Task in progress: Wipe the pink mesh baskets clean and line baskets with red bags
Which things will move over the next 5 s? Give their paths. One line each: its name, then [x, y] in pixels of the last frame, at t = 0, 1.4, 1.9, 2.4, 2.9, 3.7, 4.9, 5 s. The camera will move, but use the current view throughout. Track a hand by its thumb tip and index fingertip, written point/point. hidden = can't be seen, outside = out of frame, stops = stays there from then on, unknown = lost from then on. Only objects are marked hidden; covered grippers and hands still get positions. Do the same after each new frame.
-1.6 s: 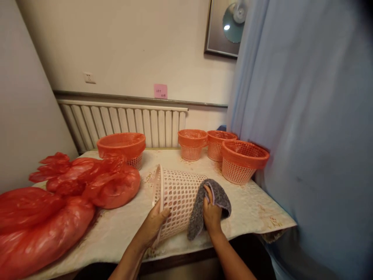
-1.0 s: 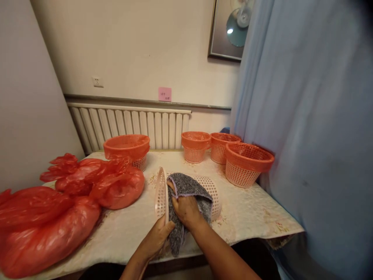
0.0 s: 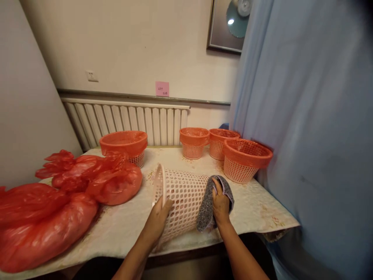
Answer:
gray cleaning cloth: [215, 201] [217, 198] [188, 211] [186, 199] [190, 207] [206, 211] [213, 199] [216, 203]
left hand: [171, 199]/[175, 194] [170, 218]/[177, 212] [170, 224]/[177, 217] [178, 243]/[183, 240] [177, 198]/[183, 192] [176, 198]/[183, 193] [174, 232]/[182, 218] [174, 231]/[182, 217]
right hand: [215, 188]/[214, 179] [216, 182]/[213, 174] [177, 214]/[170, 197] [174, 191]/[166, 178] [179, 204]/[171, 189] [200, 214]/[198, 196] [208, 184]/[204, 176] [215, 189]/[212, 179]

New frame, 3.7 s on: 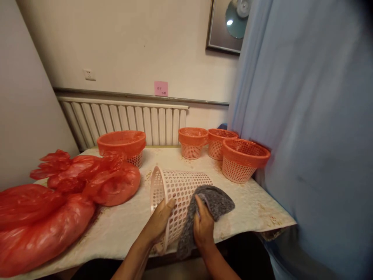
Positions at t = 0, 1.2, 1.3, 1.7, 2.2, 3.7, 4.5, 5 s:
gray cleaning cloth: [205, 211] [212, 199] [215, 203] [199, 216] [185, 203] [209, 201] [177, 204] [181, 207]
left hand: [175, 199]/[182, 194] [173, 232]/[181, 218] [173, 232]/[181, 218] [174, 227]/[182, 217] [175, 244]/[182, 236] [170, 205]/[178, 202] [170, 227]/[176, 220] [174, 210]/[178, 202]
right hand: [199, 214]/[197, 196] [207, 184]/[203, 176] [214, 189]/[211, 179] [185, 232]/[180, 214] [170, 199]/[162, 182] [212, 194]/[211, 182] [170, 196]/[161, 181] [175, 199]/[166, 184]

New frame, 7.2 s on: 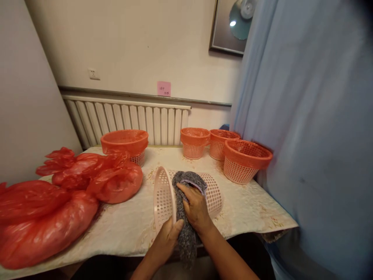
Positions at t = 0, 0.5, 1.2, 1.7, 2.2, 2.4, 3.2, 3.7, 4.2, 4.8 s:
gray cleaning cloth: [188, 207] [218, 203] [216, 212] [185, 211] [182, 209] [182, 205] [205, 212] [183, 209] [186, 209] [185, 213]
left hand: [183, 217]/[188, 208] [182, 218]/[187, 210] [177, 201]/[179, 196] [177, 217]/[181, 204] [176, 223]/[180, 209] [176, 221]/[180, 210] [178, 223]/[184, 214] [178, 237]/[184, 230] [181, 240]/[186, 218] [181, 221]/[182, 205]
right hand: [187, 199]/[178, 183] [220, 191]/[218, 180] [215, 206]/[218, 193] [184, 220]/[174, 202] [177, 201]/[167, 184] [177, 195]/[169, 179] [205, 208]/[202, 193] [178, 205]/[169, 186] [178, 204]/[170, 185] [172, 224]/[173, 188]

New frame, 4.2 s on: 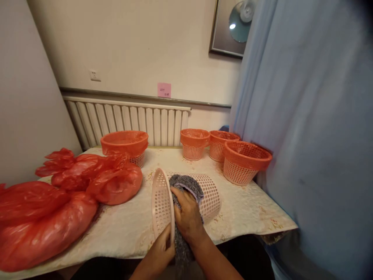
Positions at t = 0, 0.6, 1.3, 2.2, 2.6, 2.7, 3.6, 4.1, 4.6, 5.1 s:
pink mesh basket: [186, 204] [187, 202] [192, 197] [188, 195] [188, 197] [188, 198] [189, 204] [187, 200] [189, 198] [189, 204]
gray cleaning cloth: [185, 211] [185, 215] [186, 202] [212, 204] [185, 208] [185, 209] [187, 207] [218, 207] [183, 208] [183, 205]
left hand: [181, 242]/[186, 220] [181, 222]/[182, 207] [176, 209]/[170, 197] [180, 205]/[181, 197] [178, 212]/[180, 202] [177, 215]/[179, 204] [180, 208]/[180, 196] [179, 208]/[179, 197] [176, 215]/[180, 203] [177, 232]/[182, 222]
right hand: [178, 205]/[170, 187] [172, 226]/[173, 189] [182, 222]/[172, 196] [212, 204]/[207, 188] [184, 218]/[172, 200] [183, 216]/[171, 198] [188, 201]/[177, 186] [220, 199]/[216, 187] [182, 214]/[170, 196] [179, 192]/[168, 180]

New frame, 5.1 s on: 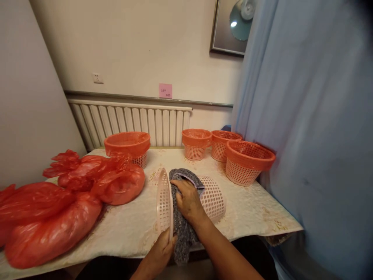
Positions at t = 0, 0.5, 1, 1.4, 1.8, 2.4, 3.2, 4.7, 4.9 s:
gray cleaning cloth: [185, 205] [187, 208] [218, 202] [202, 213] [186, 203] [188, 206] [214, 200] [220, 212] [199, 214]
left hand: [179, 232]/[183, 222] [179, 215]/[180, 201] [178, 218]/[181, 207] [179, 220]/[183, 208] [179, 238]/[185, 232] [178, 221]/[184, 207] [180, 204]/[184, 201] [177, 228]/[182, 217] [177, 226]/[183, 215]
right hand: [180, 193]/[170, 180] [184, 207]/[175, 185] [220, 198]/[211, 182] [204, 220]/[194, 197] [184, 202]/[171, 183] [188, 207]/[174, 187] [216, 197]/[208, 182] [222, 205]/[217, 189] [200, 219]/[192, 202]

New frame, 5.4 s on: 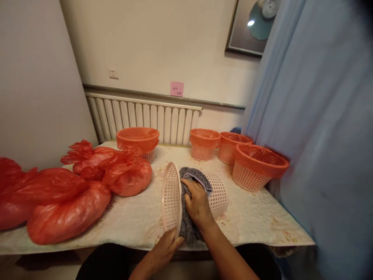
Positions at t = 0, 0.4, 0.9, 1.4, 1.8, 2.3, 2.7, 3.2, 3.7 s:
gray cleaning cloth: [193, 198] [194, 204] [195, 209] [211, 214] [218, 225] [192, 211] [199, 205] [226, 209] [198, 220]
left hand: [185, 235]/[191, 227] [183, 220]/[191, 215] [185, 212]/[192, 208] [184, 214]/[193, 215] [183, 214]/[192, 216] [180, 216]/[189, 221] stops
right hand: [190, 195]/[181, 180] [192, 203]/[183, 187] [192, 214]/[184, 196] [212, 209]/[208, 193] [217, 217]/[217, 202] [189, 210]/[182, 195] [197, 190]/[191, 178] [226, 200]/[225, 189] [193, 223]/[190, 209]

